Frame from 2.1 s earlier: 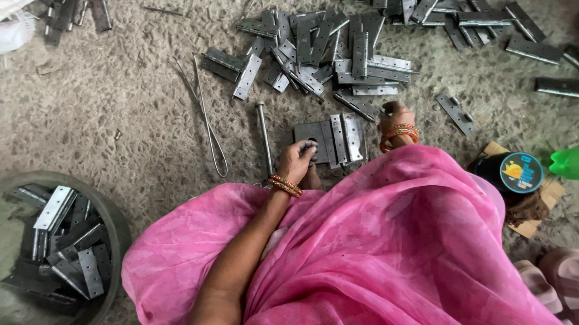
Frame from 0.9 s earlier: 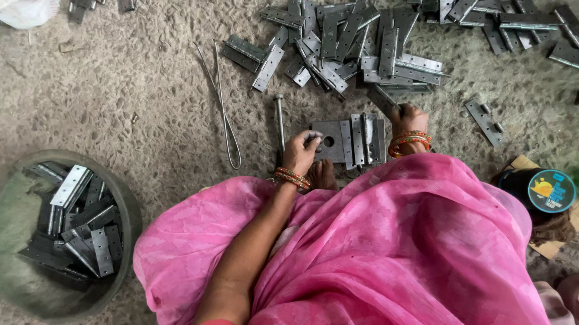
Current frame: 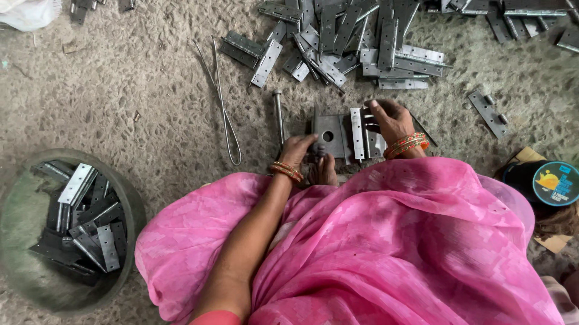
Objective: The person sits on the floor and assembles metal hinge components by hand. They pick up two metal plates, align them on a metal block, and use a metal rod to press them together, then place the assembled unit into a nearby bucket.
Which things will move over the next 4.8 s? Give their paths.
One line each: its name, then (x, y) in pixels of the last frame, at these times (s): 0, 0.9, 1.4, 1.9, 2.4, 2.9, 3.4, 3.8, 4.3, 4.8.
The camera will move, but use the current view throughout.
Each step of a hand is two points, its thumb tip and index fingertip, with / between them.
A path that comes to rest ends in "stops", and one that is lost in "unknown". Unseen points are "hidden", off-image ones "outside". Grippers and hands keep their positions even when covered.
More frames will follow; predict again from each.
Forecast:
dark steel hinge: (318, 131) (329, 130) (315, 121) (314, 123) (317, 126) (333, 119) (365, 114) (362, 119) (360, 132) (353, 140)
left hand: (317, 135)/(317, 139) (315, 133)/(312, 126) (308, 127)/(310, 107) (305, 129)/(313, 110) (306, 134)/(322, 112) (320, 112)/(320, 96) (370, 124)/(368, 94) (355, 134)/(357, 128) (354, 139)/(350, 133) (365, 100)/(361, 94)
right hand: (373, 103)/(367, 104) (353, 121)/(351, 118) (354, 120)/(350, 112) (386, 103)/(381, 94) (425, 106)/(419, 95) (416, 107)/(411, 99) (370, 127)/(368, 116) (370, 132)/(371, 121) (366, 130)/(372, 121) (361, 132)/(368, 121)

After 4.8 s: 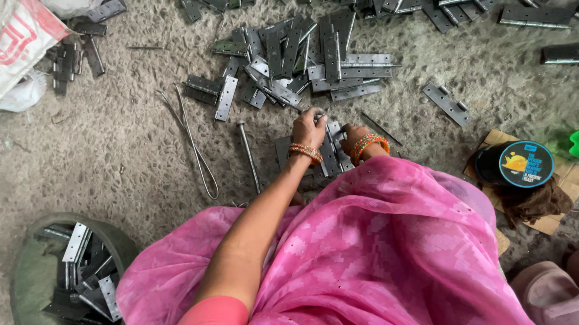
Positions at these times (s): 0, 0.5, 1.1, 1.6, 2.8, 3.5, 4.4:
stack of steel hinges: (338, 161) (338, 161) (338, 161) (338, 161) (339, 145) (346, 137) (337, 139)
steel hinge: (355, 91) (359, 92) (314, 112) (338, 139) (339, 133) (348, 125) (343, 124)
left hand: (328, 112)/(323, 107) (344, 93)/(337, 97) (294, 116)/(291, 107) (327, 128)/(319, 120) (347, 150)/(327, 138) (351, 137)/(329, 124) (362, 135)/(339, 134)
right hand: (336, 141)/(341, 128) (343, 141)/(348, 126) (345, 130)/(343, 125) (337, 131)/(345, 121) (329, 138)/(344, 130) (338, 129)/(358, 132) (340, 132)/(338, 128)

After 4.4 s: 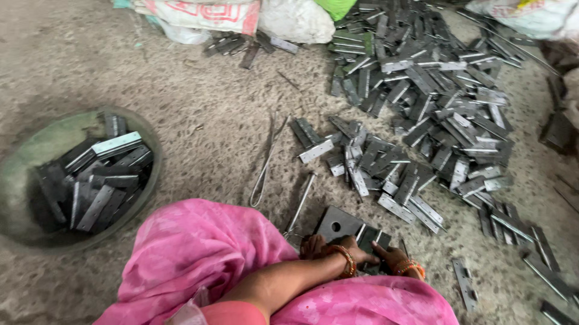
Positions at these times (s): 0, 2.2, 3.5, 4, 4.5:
left hand: (375, 260)/(354, 244) outside (234, 314)/(240, 317) (276, 248)/(277, 247) (316, 279)/(317, 274)
right hand: (367, 244)/(364, 240) outside/(571, 245) outside/(391, 310) outside outside

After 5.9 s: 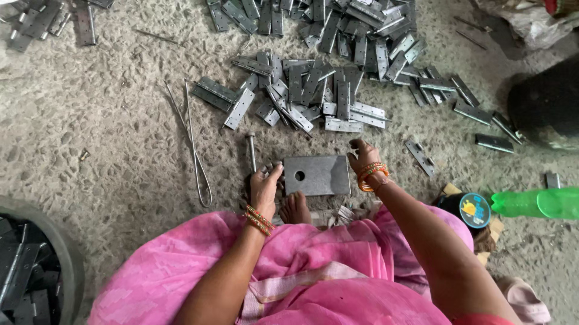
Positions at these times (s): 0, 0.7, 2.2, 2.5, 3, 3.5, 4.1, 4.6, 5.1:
steel hinge: (344, 125) (343, 126) (286, 160) (284, 142) (326, 177) (325, 179) (325, 178) (332, 175) (332, 177)
left hand: (280, 166)/(281, 166) (285, 173)/(285, 171) (285, 171)/(278, 165) (282, 163)/(274, 152) (317, 189)/(313, 176) (316, 178)/(319, 174) (315, 180)/(316, 175) (304, 176)/(302, 167) (299, 177)/(298, 171)
right hand: (341, 148)/(345, 133) (327, 134)/(328, 113) (338, 171)/(338, 164) (336, 170)/(336, 163) (328, 171)/(320, 173) (333, 173)/(325, 174) (331, 171)/(323, 165) (337, 166)/(339, 160) (353, 139)/(359, 125)

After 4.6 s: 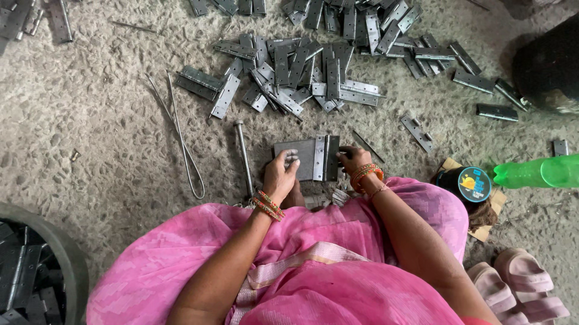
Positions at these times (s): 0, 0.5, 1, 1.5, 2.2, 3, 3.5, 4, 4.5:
steel hinge with protruding pin: (359, 93) (359, 93) (355, 92) (358, 94) (324, 126) (307, 141) stops
long steel bolt rod: (245, 159) (245, 159) (245, 159) (245, 159) (245, 159) (243, 148) (259, 115) (309, 142) (319, 132)
left hand: (298, 161)/(295, 152) (293, 162)/(292, 156) (290, 165)/(288, 161) (277, 156)/(274, 153) (240, 153)/(236, 150) (254, 159)/(254, 157) (270, 140)/(270, 135) (300, 158)/(296, 150) (304, 157)/(300, 137)
right hand: (330, 148)/(333, 141) (347, 119)/(352, 104) (340, 96)/(345, 77) (349, 89)/(354, 82) (323, 106)/(329, 93) (302, 123)/(302, 111) (302, 127)/(304, 117) (302, 131)/(301, 120) (302, 131)/(300, 125)

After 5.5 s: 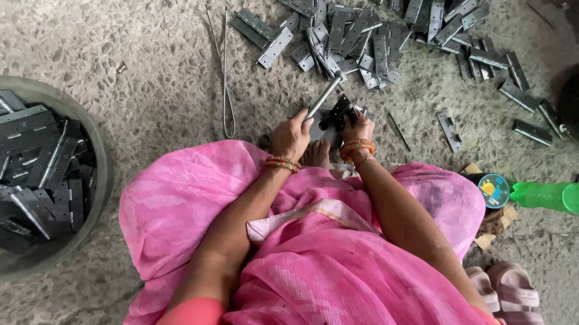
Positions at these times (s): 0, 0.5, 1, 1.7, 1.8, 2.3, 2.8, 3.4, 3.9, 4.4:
steel hinge with protruding pin: (343, 110) (345, 109) (353, 121) (344, 144) (344, 143) (341, 141) (341, 145) (389, 126) (374, 128) (359, 124)
long steel bolt rod: (322, 99) (323, 96) (282, 96) (300, 101) stops
left hand: (313, 116)/(308, 107) (312, 113)/(309, 108) (296, 113)/(293, 112) (339, 134)/(345, 139) (339, 135)/(344, 139) (341, 142)/(342, 135) (342, 145)/(339, 135) (326, 124)/(328, 121) (325, 126)/(326, 124) (321, 128)/(322, 126)
right hand: (340, 101)/(342, 95) (342, 98)/(346, 93) (360, 106)/(358, 105) (349, 130)/(345, 124) (349, 129)/(344, 122) (346, 128)/(340, 118) (345, 127)/(337, 116) (396, 109)/(397, 99) (370, 112)/(379, 103) (335, 127)/(384, 109)

